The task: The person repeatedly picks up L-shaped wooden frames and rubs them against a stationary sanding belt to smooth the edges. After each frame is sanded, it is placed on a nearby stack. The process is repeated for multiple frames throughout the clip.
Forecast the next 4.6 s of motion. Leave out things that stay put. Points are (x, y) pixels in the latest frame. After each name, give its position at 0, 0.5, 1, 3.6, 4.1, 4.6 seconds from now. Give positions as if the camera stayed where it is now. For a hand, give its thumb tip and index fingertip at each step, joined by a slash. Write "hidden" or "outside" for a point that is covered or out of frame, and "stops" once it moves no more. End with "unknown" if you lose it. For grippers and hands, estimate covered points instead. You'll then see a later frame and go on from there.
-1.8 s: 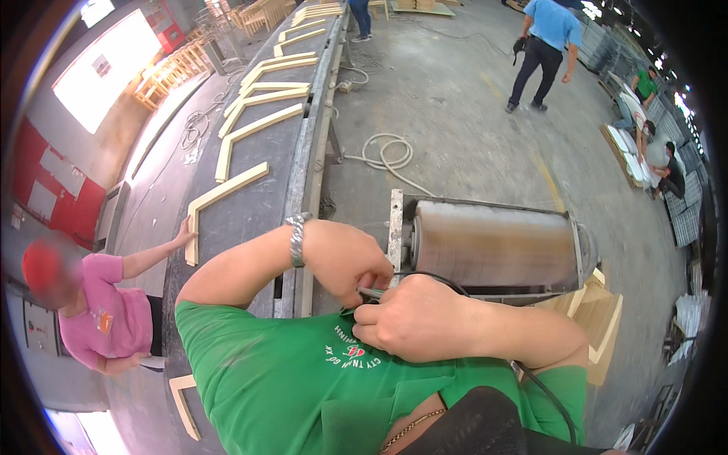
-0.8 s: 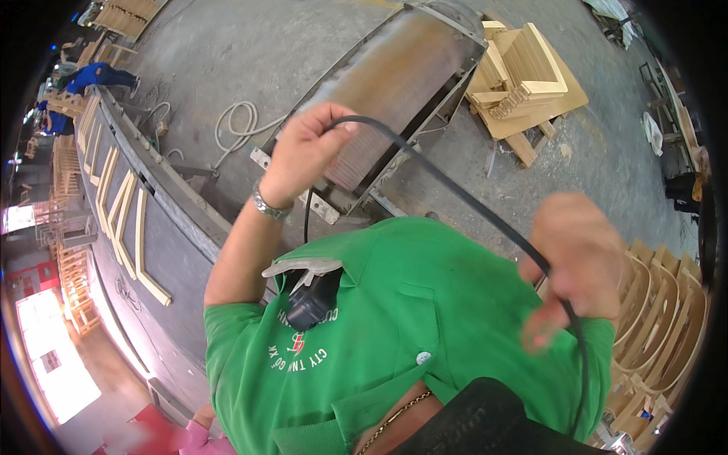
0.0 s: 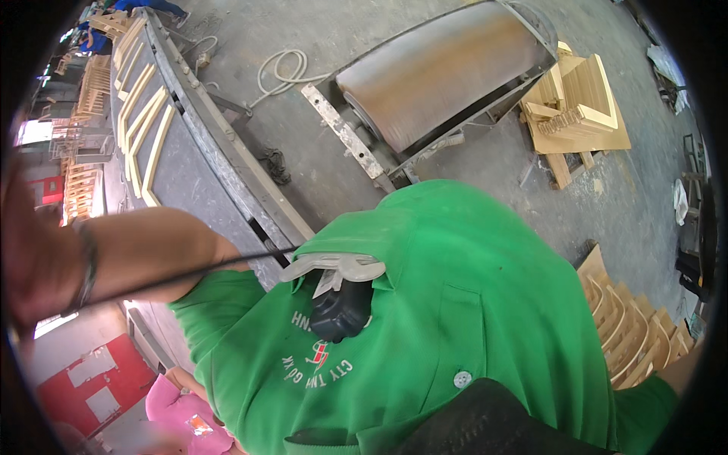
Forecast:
right hand: (288, 332)/(285, 296) (292, 302)/(286, 266) (308, 298)/(295, 266) unknown

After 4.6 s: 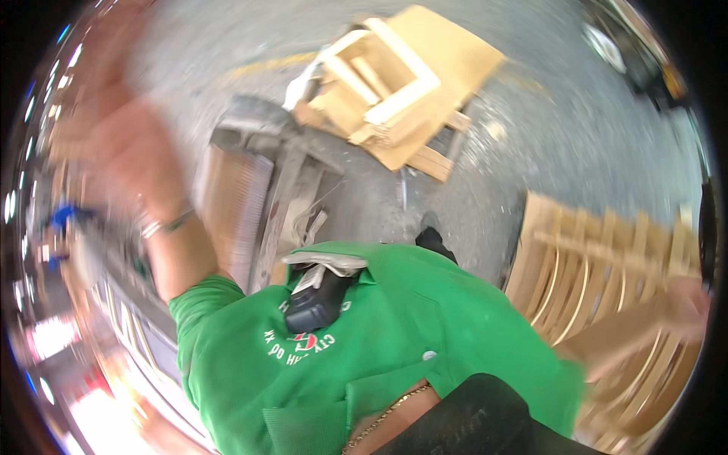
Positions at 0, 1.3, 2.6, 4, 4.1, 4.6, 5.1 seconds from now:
L-shaped wooden frame: (417, 71) (316, 121) (303, 252) (305, 244) (281, 232) (302, 240) (304, 210)
left hand: (188, 101)/(175, 54) (266, 141)/(273, 137) (193, 234)/(185, 238) (207, 228)/(197, 229) (182, 219)/(176, 220) (207, 222)/(198, 222) (198, 209)/(195, 213)

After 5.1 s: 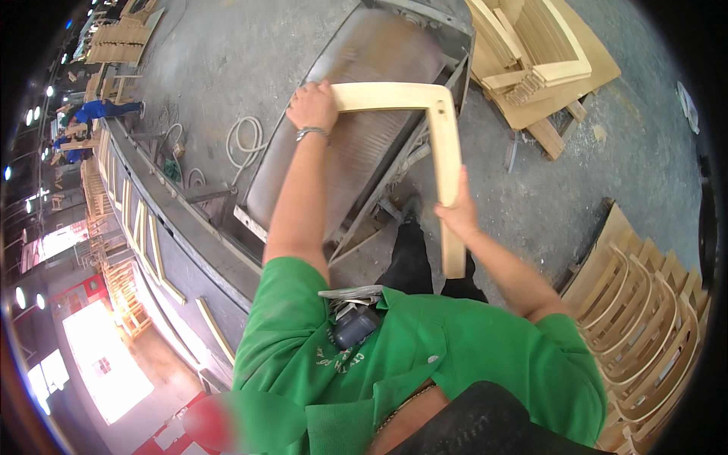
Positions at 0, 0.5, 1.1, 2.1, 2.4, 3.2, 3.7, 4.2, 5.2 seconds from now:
L-shaped wooden frame: (445, 131) (439, 127) (370, 119) (364, 142) (270, 91) (305, 150) (318, 152) (259, 134) (354, 416)
left hand: (319, 80)/(308, 86) (317, 101)/(310, 104) (286, 133)/(285, 147) (236, 143)/(290, 156) (107, 123)/(143, 88) (268, 74)/(251, 92) (287, 80)/(263, 98) (223, 106)/(229, 108) (350, 403)/(353, 390)
right hand: (439, 204)/(464, 164) (440, 204)/(463, 167) (428, 186)/(428, 140) (489, 221)/(476, 187) (372, 145)/(369, 120) (394, 194)/(392, 164) (410, 192)/(401, 161) (376, 160)/(372, 140) (390, 244)/(356, 236)

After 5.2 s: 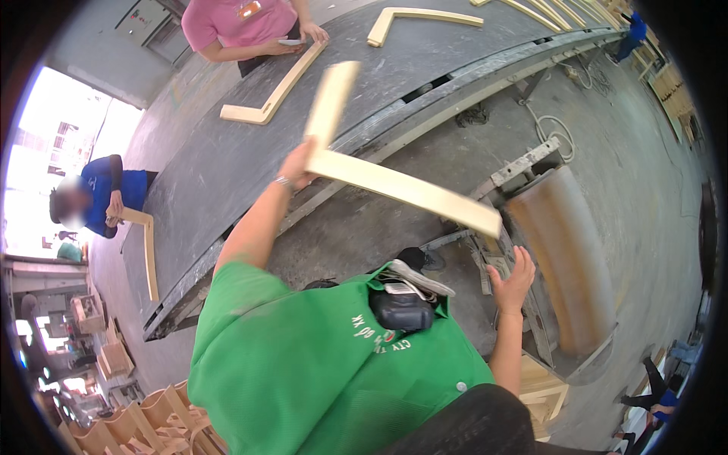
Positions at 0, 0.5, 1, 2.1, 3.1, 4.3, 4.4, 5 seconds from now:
L-shaped wooden frame: (358, 173) (226, 190) hidden hidden (426, 41) stops
L-shaped wooden frame: (514, 445) (514, 445) (514, 445) (505, 453) (494, 296) (589, 263) (587, 264) (537, 307)
left hand: (312, 138)/(322, 145) (254, 131)/(238, 139) (569, 239)/(576, 235) (496, 404)/(511, 401) (547, 234)/(557, 218) (609, 207)/(615, 193) (610, 209)/(616, 194) (568, 262)/(574, 257)
right hand: (491, 268)/(517, 249) (478, 331)/(494, 323) outside (336, 367)/(334, 370) (480, 335)/(491, 335) (575, 315)/(586, 293) (576, 314)/(587, 292) (434, 321)/(445, 329)

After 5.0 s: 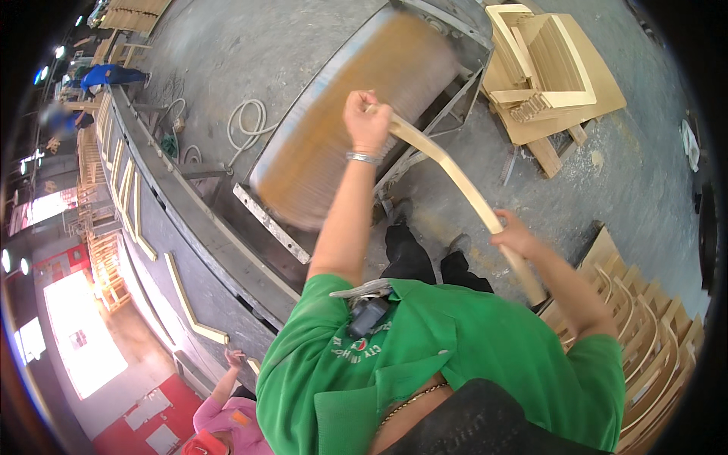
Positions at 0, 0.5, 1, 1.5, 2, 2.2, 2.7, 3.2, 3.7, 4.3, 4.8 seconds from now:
L-shaped wooden frame: (453, 171) (399, 94) (433, 112) (387, 112) (258, 54) (309, 76) (340, 104) (316, 79) (295, 98) (327, 125) (283, 74)
left hand: (381, 107)/(372, 103) (286, 57)/(279, 67) (322, 100)/(317, 92) (310, 117)/(295, 119) (191, 88)/(188, 107) (245, 99)/(231, 119) (229, 94)/(266, 94) (217, 42)/(248, 26) (269, 37)/(253, 60) (308, 85)/(316, 99) (248, 45)/(255, 53)
right hand: (492, 240)/(497, 214) (394, 179)/(420, 143) (441, 192)/(461, 156) (425, 191)/(427, 149) (344, 108)/(349, 74) (392, 148)/(396, 113) (436, 200)/(419, 163) (410, 162)/(422, 155) (379, 159)/(382, 129) (433, 200)/(422, 167) (381, 138)/(382, 118)

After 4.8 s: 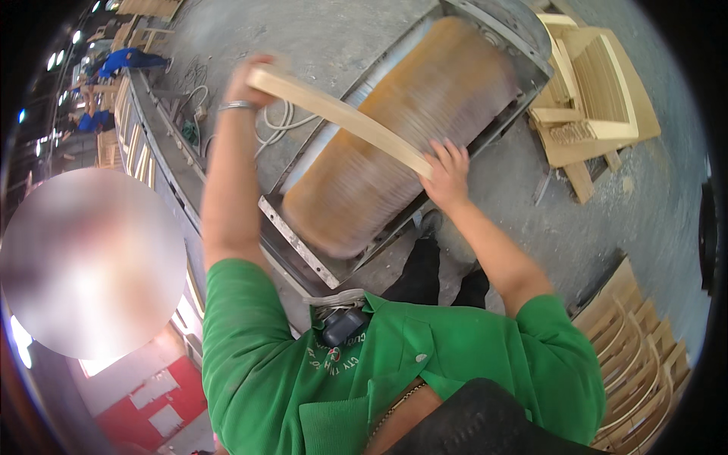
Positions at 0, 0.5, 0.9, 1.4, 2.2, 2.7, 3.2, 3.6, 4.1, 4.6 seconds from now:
L-shaped wooden frame: (313, 100) (347, 281) (348, 386) (338, 426) hidden hidden hidden hidden hidden hidden
L-shaped wooden frame: (628, 108) (628, 108) (628, 108) (628, 108) (635, 126) (668, 142) (519, 235) (453, 269) (437, 265) (393, 232)
left hand: (269, 55)/(278, 63) (297, 258)/(302, 251) (354, 416)/(360, 403) (335, 390)/(324, 390) (462, 252)/(458, 239) (589, 197)/(607, 160) (479, 230)/(461, 219) (379, 157)/(344, 135) (364, 153)/(346, 138) (326, 121)/(327, 115)
right hand: (421, 174)/(425, 154) (483, 235)/(465, 219) (432, 288)/(412, 277) (521, 253)/(520, 232) (589, 138)/(598, 153) (652, 249)/(670, 235) (545, 301)/(562, 256) (530, 232)/(521, 217) (525, 233)/(516, 218) (455, 239)/(456, 216)

